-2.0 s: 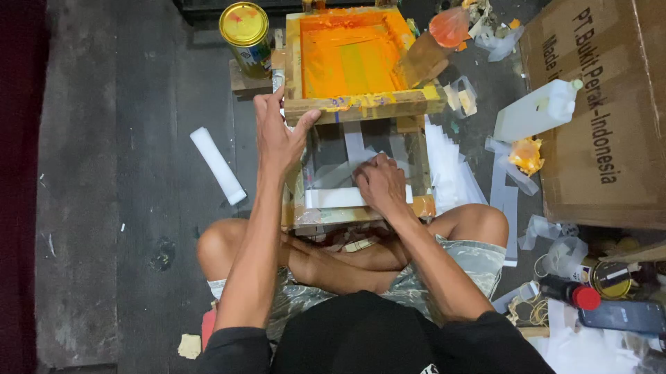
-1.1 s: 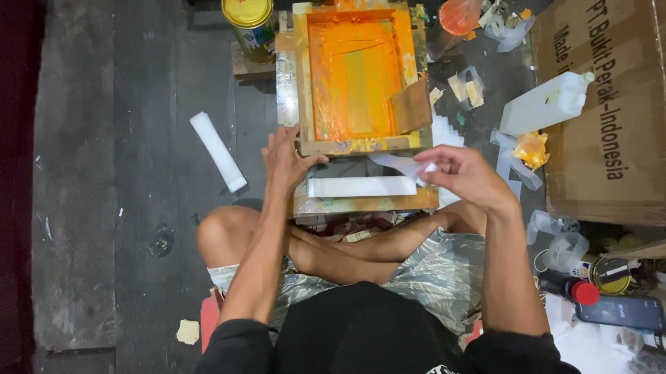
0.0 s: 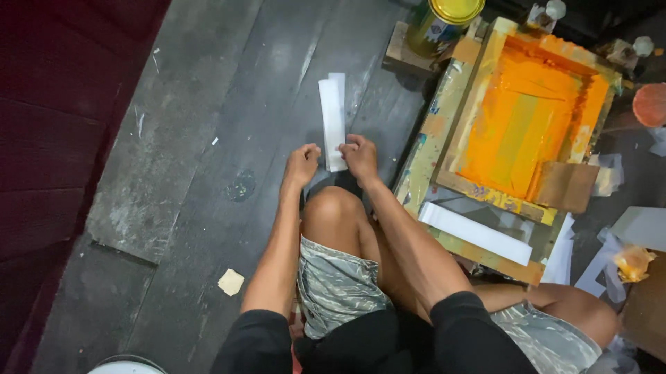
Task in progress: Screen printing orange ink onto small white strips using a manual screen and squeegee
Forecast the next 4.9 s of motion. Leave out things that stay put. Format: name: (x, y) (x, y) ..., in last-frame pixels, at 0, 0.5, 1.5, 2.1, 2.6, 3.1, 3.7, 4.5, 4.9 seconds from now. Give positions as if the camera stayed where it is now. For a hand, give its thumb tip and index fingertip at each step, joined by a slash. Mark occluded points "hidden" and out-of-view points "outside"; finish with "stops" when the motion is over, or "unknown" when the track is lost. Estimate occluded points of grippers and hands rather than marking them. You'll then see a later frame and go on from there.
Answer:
wooden printing screen with orange ink: (529, 123) (529, 123) (529, 123) (529, 123) (529, 123) (526, 122) (566, 103) (592, 89) (596, 89)
translucent white strip: hidden hidden (465, 224) (479, 229) (561, 197) (533, 229) (506, 223) (502, 153) (506, 154)
left hand: (316, 149)/(316, 147) (319, 150)/(320, 149) (437, 216)/(441, 203) (464, 218)/(464, 217) (508, 200)/(514, 194) (452, 189)/(450, 154) (489, 151)/(479, 117) (525, 113)/(511, 79) (530, 115)/(516, 78)
right hand: (340, 146)/(347, 136) (342, 155)/(345, 152) (477, 236)/(491, 223) (477, 238)/(496, 222) (549, 210)/(549, 191) (546, 211)/(530, 207) (504, 198)/(491, 200) (478, 201)/(481, 180) (481, 206)/(483, 187)

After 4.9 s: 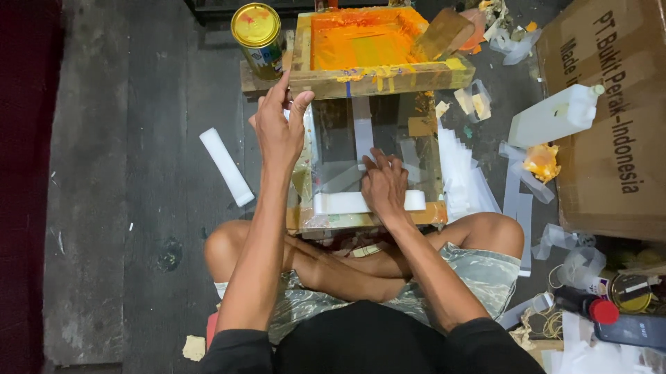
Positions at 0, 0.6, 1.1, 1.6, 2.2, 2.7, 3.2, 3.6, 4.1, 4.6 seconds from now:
wooden printing screen with orange ink: (373, 50) (373, 54) (364, 92) stops
wooden squeegee: (442, 35) (442, 35) (442, 35) (442, 35) (369, 63) (362, 115) (366, 149) (358, 61) (366, 137) (363, 126)
left hand: (310, 95)/(288, 73) (312, 102)/(290, 83) (323, 173)/(305, 151) (325, 175)/(305, 152) (323, 122)/(308, 116) (323, 121)/(307, 117) (322, 123)/(305, 120) stops
right hand: (369, 178)/(365, 162) (376, 180)/(368, 166) (384, 192)/(376, 182) (421, 163)/(424, 144) (380, 87)/(375, 73) (377, 124)/(372, 126) (382, 158)/(370, 153) (370, 81)/(358, 74) (381, 150)/(367, 142) (380, 139)/(363, 135)

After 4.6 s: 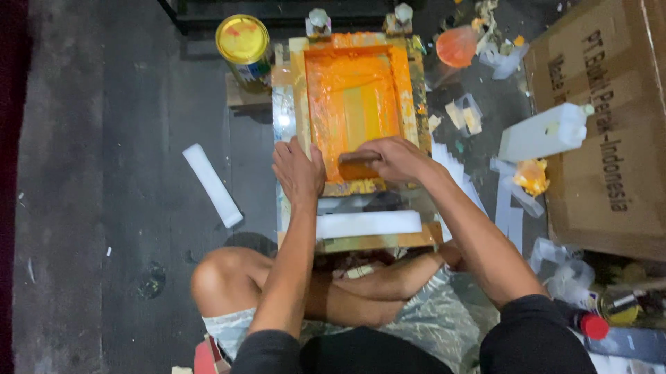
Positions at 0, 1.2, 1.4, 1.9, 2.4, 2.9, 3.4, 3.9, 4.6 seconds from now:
wooden squeegee: (360, 159) (364, 168) (357, 103) (357, 150) (362, 178) (351, 98) (362, 171) (359, 136) (361, 167)
right hand: (374, 162)/(357, 157) (371, 174)/(358, 168) (362, 114)/(350, 101) (367, 157)/(354, 144) (372, 181)/(358, 172) (356, 108)/(344, 96) (372, 178)/(358, 164) (363, 147)/(347, 138) (371, 171)/(356, 158)

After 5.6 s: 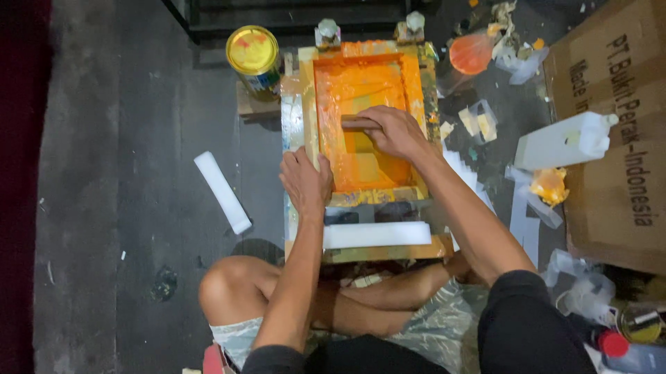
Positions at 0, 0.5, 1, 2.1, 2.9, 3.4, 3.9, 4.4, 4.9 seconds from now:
wooden squeegee: (362, 123) (371, 178) (361, 117) (371, 183) (371, 181) (367, 135) (365, 147) (369, 183) (361, 104)
right hand: (370, 127)/(357, 119) (380, 181)/(366, 172) (367, 127)/(357, 114) (382, 190)/(364, 182) (386, 184)/(367, 174) (375, 142)/(361, 132) (378, 150)/(357, 142) (386, 186)/(367, 177) (365, 109)/(354, 99)

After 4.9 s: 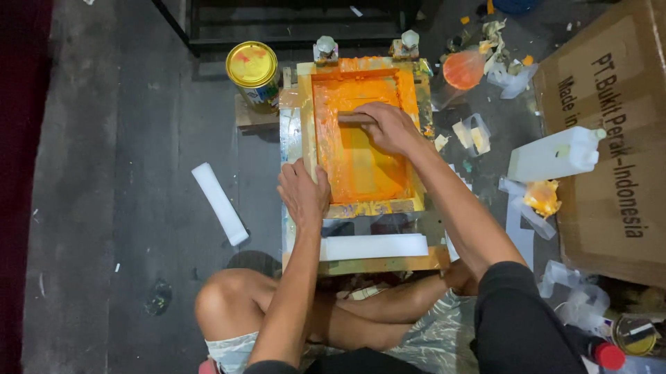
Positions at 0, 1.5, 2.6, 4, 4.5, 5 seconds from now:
wooden printing screen with orange ink: (361, 138) (361, 138) (361, 138) (361, 138) (358, 141) (367, 115)
wooden squeegee: (359, 118) (361, 142) (359, 120) (416, 160) (421, 169) (421, 169)
left hand: (319, 169)/(304, 164) (320, 169)/(304, 164) (319, 170)/(303, 164) (320, 178)/(304, 168) (331, 224)/(303, 183) (323, 175)/(289, 146)
right hand: (363, 124)/(352, 114) (368, 146)/(356, 137) (364, 127)/(352, 114) (410, 168)/(419, 167) (433, 208)/(439, 203) (375, 221)/(367, 206)

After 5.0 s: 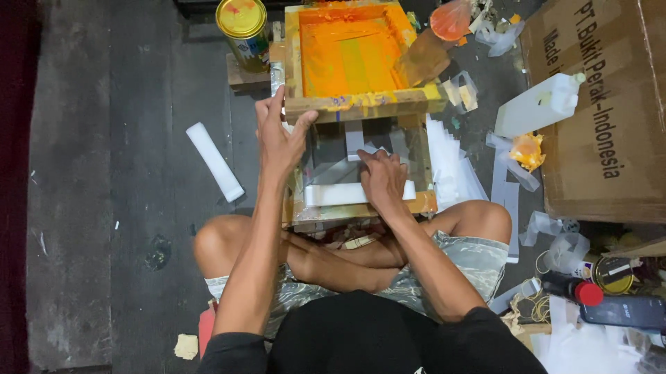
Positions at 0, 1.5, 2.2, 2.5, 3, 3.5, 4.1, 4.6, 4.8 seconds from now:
wooden printing screen with orange ink: (356, 58) (355, 86) stops
translucent white strip: (354, 138) (323, 135) (193, 148) (202, 152) (217, 161) (208, 162) (209, 162) (203, 155) (203, 155)
left hand: (314, 115)/(281, 89) (247, 136)/(254, 148) (205, 143)/(207, 143) (213, 169)/(215, 169) (206, 182)/(203, 174) (217, 183)/(210, 170) (220, 184)/(214, 172) (198, 173)/(180, 168) (232, 161)/(236, 155)
right hand: (366, 170)/(358, 156) (352, 111)/(343, 110) (220, 166)/(218, 164) (221, 157)/(228, 146) (244, 164)/(241, 160) (238, 169)/(237, 164) (236, 170)/(234, 163) (263, 167)/(261, 156) (358, 170)/(355, 159)

